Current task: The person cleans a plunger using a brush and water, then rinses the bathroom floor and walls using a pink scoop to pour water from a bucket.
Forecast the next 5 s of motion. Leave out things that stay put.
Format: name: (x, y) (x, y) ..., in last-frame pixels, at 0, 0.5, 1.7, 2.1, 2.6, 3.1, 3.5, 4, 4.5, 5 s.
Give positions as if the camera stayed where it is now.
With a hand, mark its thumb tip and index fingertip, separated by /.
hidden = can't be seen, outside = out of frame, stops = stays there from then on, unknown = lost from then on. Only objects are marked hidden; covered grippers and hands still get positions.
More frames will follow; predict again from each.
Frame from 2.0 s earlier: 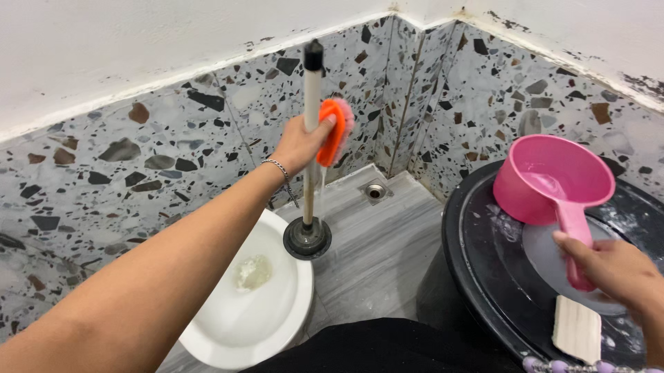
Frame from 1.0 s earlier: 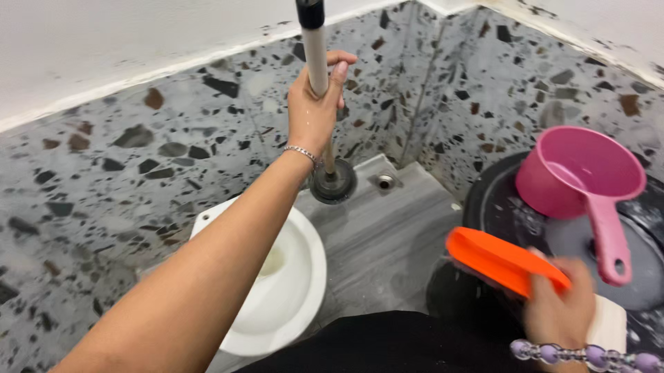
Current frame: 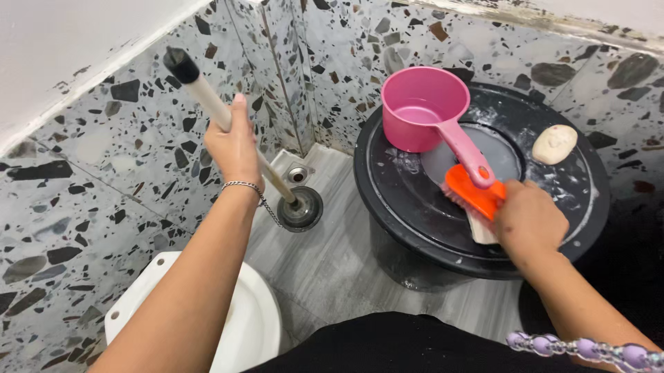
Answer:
plunger with white handle and black cup: (249, 151) (194, 152) (130, 203) (105, 278) (77, 318) (68, 303) (91, 283) (94, 266) (92, 254) (51, 284)
orange scrub brush: (477, 194) (470, 193) (343, 166) (234, 214) (152, 297) (179, 239) (176, 218) (143, 245) (175, 185) (153, 214)
left hand: (239, 97)/(246, 118) (168, 96)/(181, 120) (92, 144)/(112, 165) outside/(12, 249) outside outside outside outside outside outside
right hand: (505, 208)/(506, 201) (501, 209)/(496, 198) (360, 170)/(349, 174) (245, 213)/(226, 183) (172, 323)/(143, 275) (184, 280)/(152, 234) (190, 264)/(146, 218) (175, 283)/(124, 234) (183, 221)/(143, 172) (158, 250)/(127, 201)

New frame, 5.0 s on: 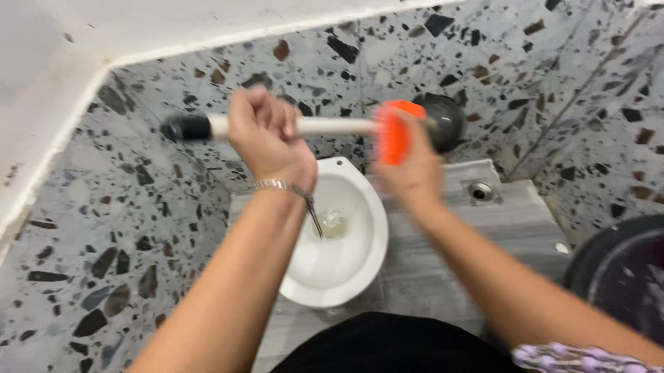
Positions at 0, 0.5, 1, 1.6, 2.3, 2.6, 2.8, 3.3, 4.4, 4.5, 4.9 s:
plunger with white handle and black cup: (327, 126) (330, 93) (327, 123) (321, 144) (347, 160) (357, 159) (355, 161) (373, 167) (381, 150) (386, 147) (388, 162)
orange scrub brush: (397, 132) (374, 125) (395, 159) (366, 160) (370, 168) (383, 161) (411, 143) (451, 139) (470, 130) (471, 131) (503, 140)
left hand: (255, 88)/(252, 123) (278, 3)/(269, 45) (270, 61)/(268, 92) (249, 96)/(247, 121) (284, 206)/(277, 195) (309, 196)/(291, 203) (256, 188)/(283, 189) (284, 191)/(295, 195) (277, 152)/(281, 182) (285, 146)/(286, 175) (288, 164)/(292, 173)
right hand: (375, 158)/(394, 109) (360, 162)/(382, 109) (368, 175)/(394, 127) (353, 188)/(372, 134) (366, 209)/(360, 154) (376, 188)/(364, 148) (405, 176)/(393, 127) (429, 171)/(444, 116) (451, 165)/(457, 114) (450, 163)/(455, 115) (473, 160)/(483, 123)

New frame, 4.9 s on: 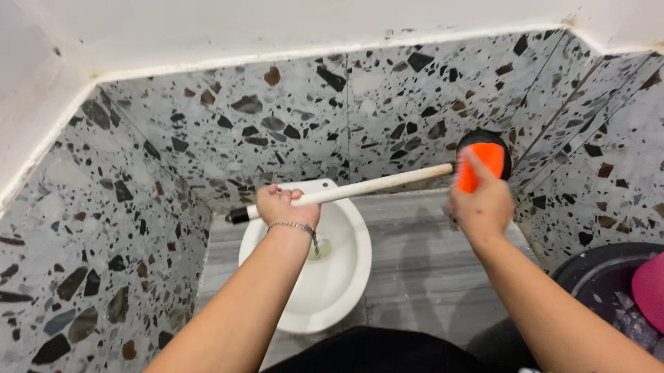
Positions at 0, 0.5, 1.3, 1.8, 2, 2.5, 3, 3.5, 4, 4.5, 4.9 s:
plunger with white handle and black cup: (371, 185) (402, 199) (418, 190) (425, 196) (421, 163) (404, 190) (397, 197) (396, 192) (387, 186) (399, 201) (400, 198)
orange scrub brush: (478, 169) (380, 238) (422, 221) (462, 174) (416, 191) (448, 164) (448, 172) (422, 182) (407, 183) (465, 165) (464, 167)
left hand: (274, 185)/(277, 193) (316, 205)/(334, 209) (387, 224)/(372, 233) (393, 241)/(377, 243) (395, 211)/(382, 233) (371, 205)/(359, 233) (371, 219)/(344, 232) (367, 217)/(340, 228) (360, 209)/(330, 228) (366, 229)/(337, 240) (366, 225)/(336, 237)
right hand: (451, 186)/(460, 153) (389, 196)/(373, 211) (422, 190)/(425, 195) (443, 192)/(444, 165) (420, 211)/(409, 183) (438, 186)/(440, 155) (427, 183)/(436, 160) (414, 206)/(411, 178) (405, 204)/(401, 177) (445, 177)/(458, 152) (442, 176)/(455, 149)

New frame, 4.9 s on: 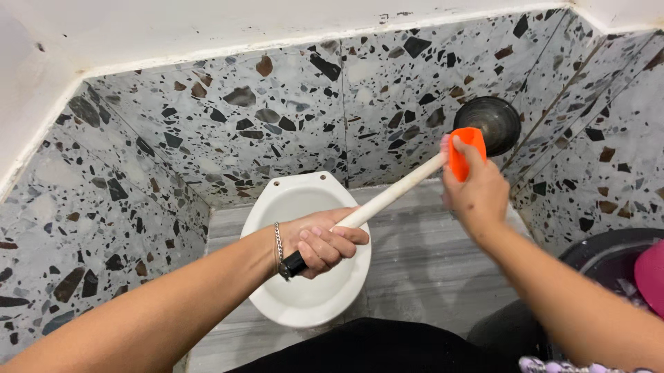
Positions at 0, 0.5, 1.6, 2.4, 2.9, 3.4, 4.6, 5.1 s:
plunger with white handle and black cup: (399, 189) (384, 179) (380, 182) (397, 194) (399, 195) (383, 191) (372, 182) (385, 163)
orange scrub brush: (465, 154) (424, 162) (392, 187) (446, 168) (461, 158) (407, 184) (394, 183) (432, 203)
left hand: (365, 218)/(334, 231) (352, 203)/(323, 224) (352, 194)/(342, 227) (356, 241)/(333, 258) (357, 244)/(335, 254) (340, 245)/(321, 258) (348, 193)/(333, 221) (350, 197)/(327, 215)
right hand: (443, 165)/(456, 137) (412, 189)/(417, 161) (386, 217)/(382, 182) (435, 194)/(425, 164) (443, 173)/(441, 150) (405, 213)/(395, 185) (385, 209)/(385, 173) (429, 177)/(427, 185)

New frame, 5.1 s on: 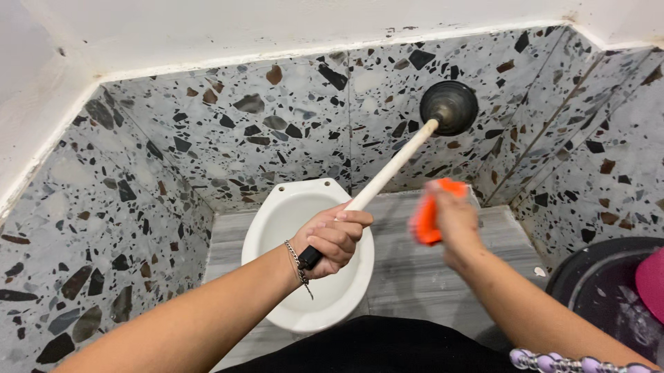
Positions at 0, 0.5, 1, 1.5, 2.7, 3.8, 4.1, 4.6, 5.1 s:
plunger with white handle and black cup: (392, 168) (398, 185) (408, 197) (399, 193) (417, 206) (425, 182) (415, 170) (411, 159) (468, 186)
orange scrub brush: (436, 210) (402, 213) (465, 196) (428, 167) (485, 157) (489, 139) (487, 128) (500, 169) (489, 211)
left hand: (358, 200)/(336, 217) (368, 202)/(365, 231) (388, 236)/(365, 251) (361, 242)/(350, 246) (375, 258)/(363, 264) (393, 236)/(362, 236) (383, 224)/(355, 224) (410, 192)/(417, 200) (474, 194)/(471, 213)
right hand: (434, 185)/(432, 193) (398, 179)/(390, 200) (439, 195)/(471, 166) (418, 188)/(419, 171) (463, 165)/(474, 151) (466, 160)/(466, 146) (462, 133)/(473, 120) (516, 159)/(503, 152) (488, 211)/(481, 212)

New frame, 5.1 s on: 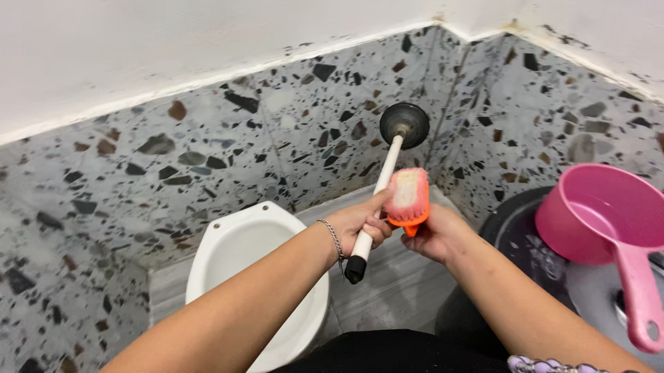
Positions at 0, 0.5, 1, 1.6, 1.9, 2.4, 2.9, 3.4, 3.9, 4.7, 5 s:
plunger with white handle and black cup: (384, 181) (423, 177) (405, 175) (382, 183) (394, 180) (532, 147) outside outside outside outside (500, 171)
orange scrub brush: (408, 199) (437, 203) (415, 207) (388, 211) (400, 212) (530, 197) outside outside outside outside (511, 213)
pink plastic water scoop: (604, 223) (613, 224) (515, 185) (461, 129) (493, 165) outside outside outside outside outside outside
left hand: (391, 188)/(393, 205) (432, 201)/(416, 208) (412, 198)/(402, 206) (388, 205)/(380, 209) (399, 206)/(388, 212) (513, 190)/(490, 201) outside outside outside outside (494, 207)/(467, 224)
right hand: (408, 198)/(402, 201) (660, 240)/outside (495, 224)/(495, 233) (461, 196)/(478, 196) (476, 219)/(484, 218) outside outside outside outside outside outside

